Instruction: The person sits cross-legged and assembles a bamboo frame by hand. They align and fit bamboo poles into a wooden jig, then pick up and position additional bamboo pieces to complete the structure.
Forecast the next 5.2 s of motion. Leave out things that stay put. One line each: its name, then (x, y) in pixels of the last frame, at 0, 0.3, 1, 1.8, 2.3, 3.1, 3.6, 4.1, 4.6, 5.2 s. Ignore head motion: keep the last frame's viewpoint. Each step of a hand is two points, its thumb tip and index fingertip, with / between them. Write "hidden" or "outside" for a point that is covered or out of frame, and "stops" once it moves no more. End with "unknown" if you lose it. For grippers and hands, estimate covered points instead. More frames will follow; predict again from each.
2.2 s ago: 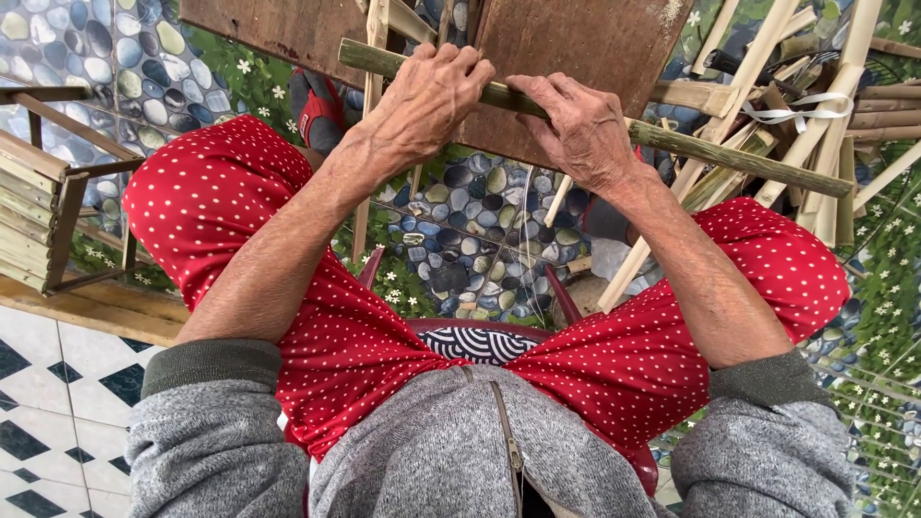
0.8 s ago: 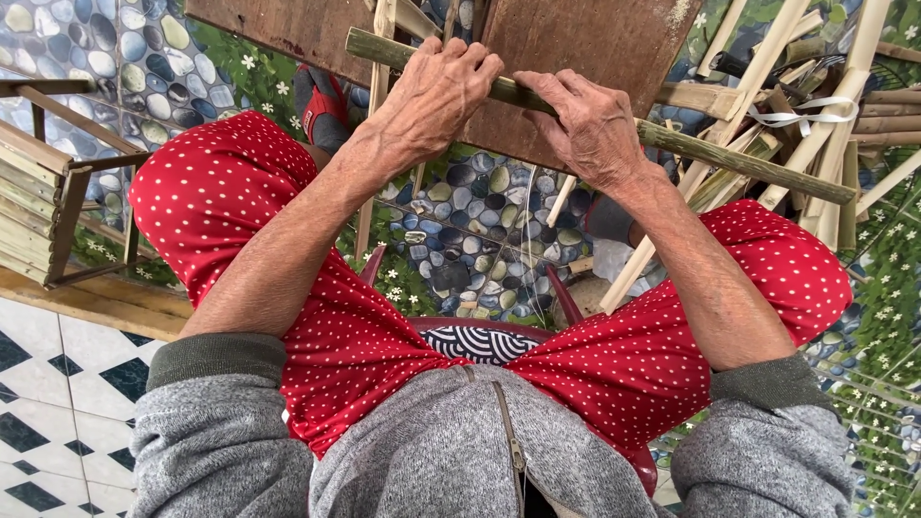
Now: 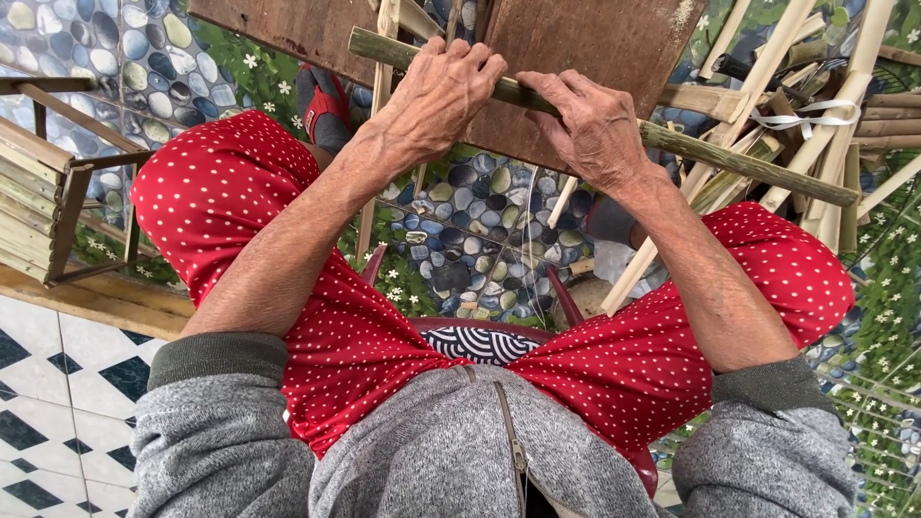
left hand: (464, 85)/(488, 72) (465, 86)/(488, 74) (483, 97)/(493, 74) (501, 101)/(491, 81) (500, 102)/(487, 82) (503, 103)/(499, 82) (508, 106)/(513, 82) (506, 104)/(509, 81) stops
right hand: (539, 103)/(524, 72) (537, 104)/(524, 73) (517, 123)/(523, 75) (540, 108)/(535, 77) (544, 104)/(533, 78) (546, 106)/(535, 81) (548, 108)/(536, 82) (545, 104)/(535, 81) stops

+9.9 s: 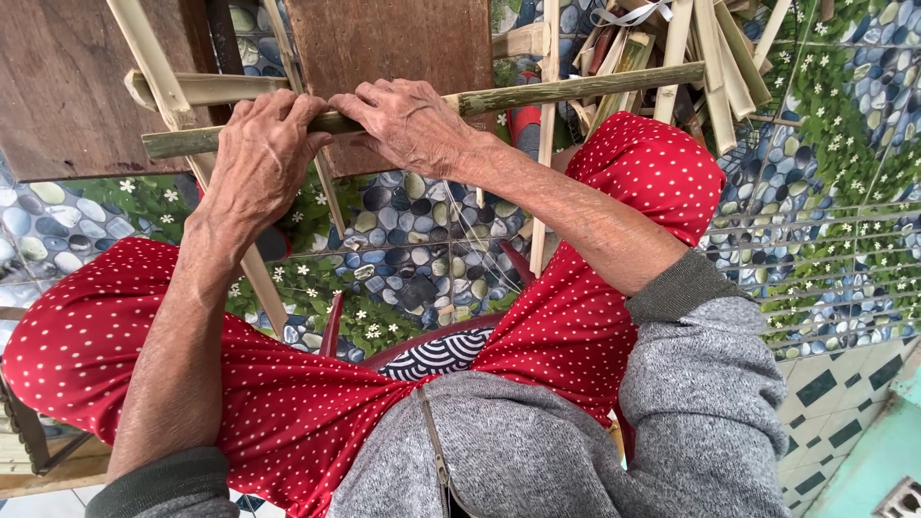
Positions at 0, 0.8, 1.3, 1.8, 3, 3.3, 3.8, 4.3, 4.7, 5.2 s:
right hand: (362, 122)/(335, 95) (363, 119)/(336, 97) (353, 124)/(337, 99) (347, 129)/(337, 101) (348, 129)/(337, 100) (344, 134)/(335, 97) (348, 130)/(337, 100) stops

